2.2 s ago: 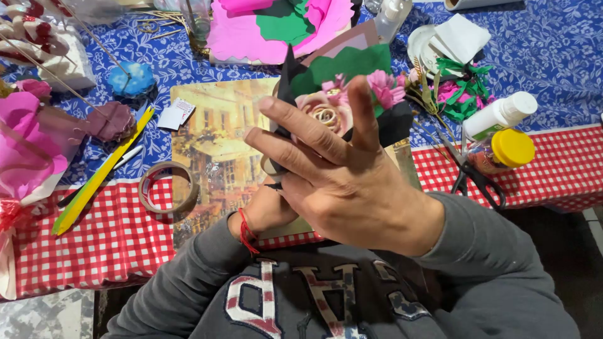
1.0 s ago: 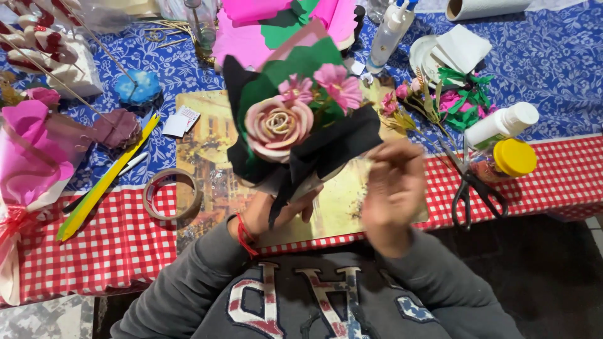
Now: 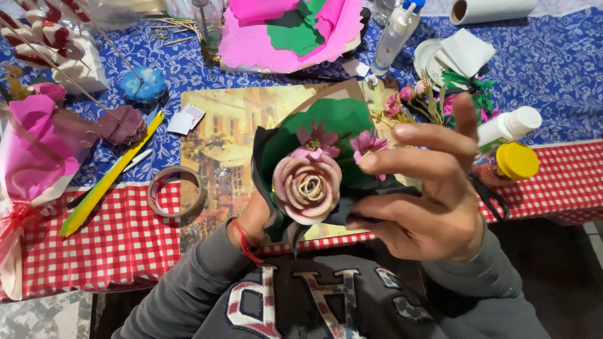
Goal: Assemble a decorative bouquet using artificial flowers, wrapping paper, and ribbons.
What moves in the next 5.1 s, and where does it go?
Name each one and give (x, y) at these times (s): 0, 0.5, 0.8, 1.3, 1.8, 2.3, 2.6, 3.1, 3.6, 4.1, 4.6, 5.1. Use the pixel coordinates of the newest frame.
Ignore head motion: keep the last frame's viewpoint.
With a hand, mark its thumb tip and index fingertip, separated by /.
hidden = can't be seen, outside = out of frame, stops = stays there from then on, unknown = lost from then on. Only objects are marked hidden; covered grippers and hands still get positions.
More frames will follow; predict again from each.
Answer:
rose bouquet wrapped in black and green paper: (316, 169) (150, 150) (18, 249) outside (31, 197) (99, 148) (131, 138) (125, 130) (155, 135) (178, 133) (182, 130) (168, 131)
roll of clear tape: (176, 193) (176, 193) (176, 193) (171, 181) (183, 154) (242, 117) (278, 102) (296, 97) (317, 98) (330, 85) (318, 98) (318, 98)
left hand: (300, 158)/(308, 159) (226, 205)/(236, 193) (116, 244)/(136, 239) (133, 257)/(141, 261) (170, 222)/(176, 203) (236, 198)/(239, 179) (258, 202)/(260, 186) (264, 189)/(263, 179) (267, 194)/(259, 197) (247, 211)/(248, 207) (247, 208)/(248, 209) (245, 208)/(241, 214)
right hand: (346, 216)/(365, 210) (325, 147)/(333, 132) (248, 188)/(239, 180) (191, 212)/(185, 199) (211, 158)/(201, 158) (291, 133)/(269, 127) (318, 125)/(293, 105) (334, 124)/(315, 106) (343, 103)/(327, 93) (319, 108)/(332, 91) (401, 153)/(423, 153) (476, 208)/(502, 188)

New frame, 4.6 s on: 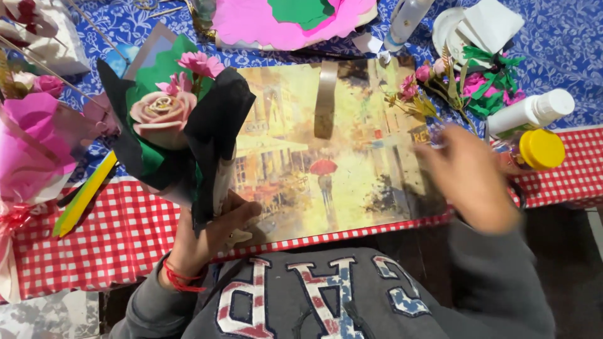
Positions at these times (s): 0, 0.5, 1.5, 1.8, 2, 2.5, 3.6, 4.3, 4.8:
rose bouquet wrapped in black and green paper: (177, 124) (162, 126) (153, 124) (154, 122) (152, 122) (138, 89) (290, 70) (228, 159) (214, 104)
black-handled scissors: (504, 179) (499, 191) (383, 186) (339, 173) (319, 157) (386, 172) (397, 176) stops
left hand: (250, 208)/(250, 208) (247, 209)/(244, 214) (248, 207)/(237, 216) (245, 209)/(239, 217) (247, 209)/(240, 215) (253, 203)/(231, 210) (315, 179)/(321, 134) (312, 164)/(323, 150) (322, 160)/(333, 130)
right hand: (416, 148)/(440, 148) (492, 207)/(522, 186) (399, 210)/(366, 190) (362, 200)/(344, 204) (338, 152)/(322, 175) (409, 194)/(408, 169) (393, 161)/(404, 151) (346, 220)/(381, 211) (314, 192)/(318, 160)

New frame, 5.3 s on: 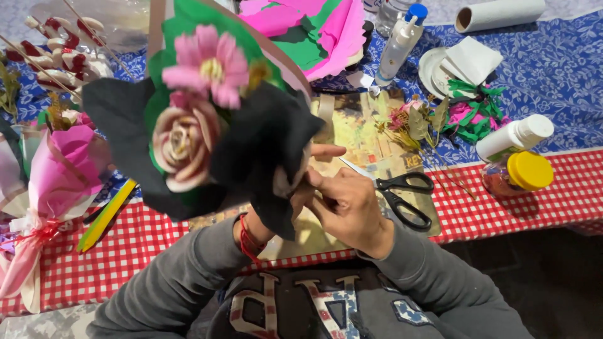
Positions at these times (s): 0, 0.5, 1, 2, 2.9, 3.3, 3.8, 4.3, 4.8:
rose bouquet wrapped in black and green paper: (215, 122) (208, 148) (225, 105) (235, 107) (240, 102) (237, 100) (238, 100) (242, 111) (255, 121)
left hand: (319, 176)/(324, 144) (304, 186)/(308, 162) (280, 168)/(299, 162) (304, 185)/(308, 174) (294, 194)/(304, 163) (298, 219)/(311, 175) (299, 197)/(310, 170) (294, 204)/(305, 175) (298, 193)/(285, 128)
right hand: (309, 198)/(302, 179) (309, 188)/(305, 183) (320, 199)/(319, 176) (306, 190)/(319, 167) (308, 181)/(322, 172) (309, 180)/(322, 171) (310, 178)/(323, 171) (313, 188)/(323, 179) (316, 183)/(310, 174)

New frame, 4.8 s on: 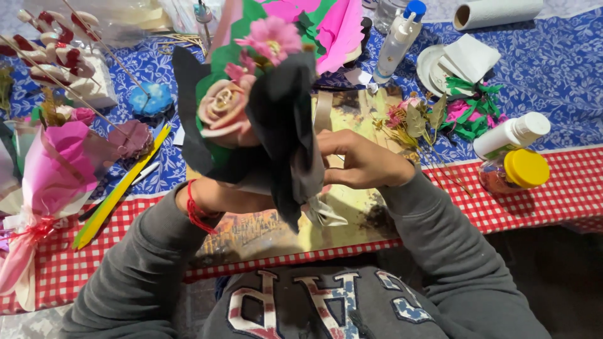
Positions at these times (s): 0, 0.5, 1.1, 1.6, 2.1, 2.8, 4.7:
rose bouquet wrapped in black and green paper: (253, 115) (253, 130) (234, 148) (249, 112) (254, 135) (237, 108) (232, 107)
left hand: (296, 188)/(284, 121) (300, 175)/(296, 113) (306, 146)/(317, 134) (309, 129)/(326, 151) (282, 163)/(299, 169) (296, 175)/(313, 156) (267, 125)/(282, 127)
right hand: (315, 178)/(308, 169) (318, 171)/(295, 141) (321, 173)/(289, 145) (318, 173)/(293, 152) (303, 201)/(271, 189) (272, 278)/(272, 269) (349, 150)/(349, 147)

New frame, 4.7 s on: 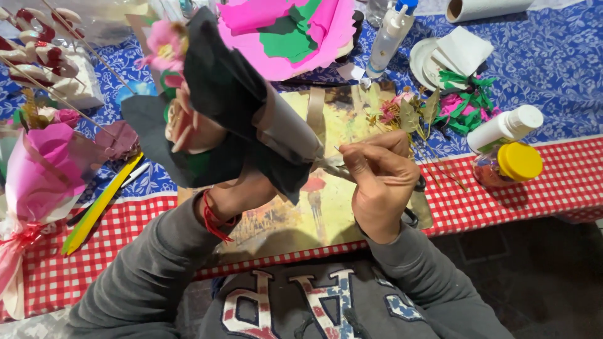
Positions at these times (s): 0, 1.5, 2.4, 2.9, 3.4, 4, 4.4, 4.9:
rose bouquet wrapped in black and green paper: (226, 108) (229, 95) (241, 116) (323, 135) (311, 115) (323, 131) (317, 131) (333, 142)
left hand: (262, 126)/(277, 127) (252, 124)/(274, 110) (283, 177)/(291, 165) (282, 218)/(296, 210) (287, 193)/(300, 166) (300, 209)/(306, 203) (303, 209)/(310, 204) (306, 211)/(304, 225)
right hand: (344, 150)/(344, 147) (350, 184)/(372, 160) (314, 162)/(305, 158) (310, 158)/(299, 159) (296, 223)/(286, 215) (312, 221)/(302, 212) (397, 176)/(318, 141) (407, 134)/(302, 122)

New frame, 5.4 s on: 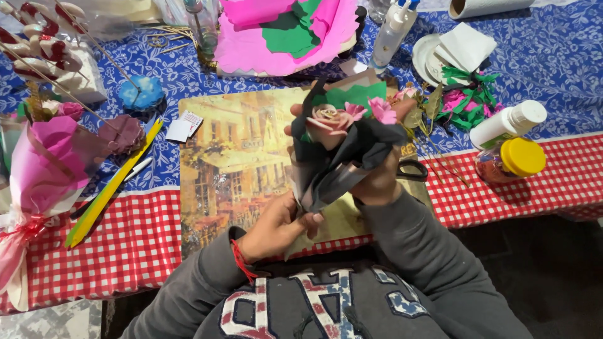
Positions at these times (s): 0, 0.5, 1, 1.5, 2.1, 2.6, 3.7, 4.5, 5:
rose bouquet wrapped in black and green paper: (339, 141) (335, 129) (340, 139) (350, 164) (342, 149) (141, 67) (169, 78) (181, 76) (189, 73)
left hand: (318, 217)/(321, 205) (323, 208)/(318, 188) (314, 212)/(316, 199) (308, 217)/(316, 201) (310, 216)/(319, 210) (249, 112)/(266, 138) (266, 120)/(288, 143) (271, 119)/(274, 151) (276, 126)/(268, 153)
right hand: (398, 100)/(314, 96) (350, 173)/(320, 173) (336, 210)/(337, 190) (381, 111)/(367, 95) (364, 66)/(355, 60) (316, 167)/(319, 133) (297, 194)/(292, 186) (292, 172)/(280, 190) (279, 204)/(271, 205)

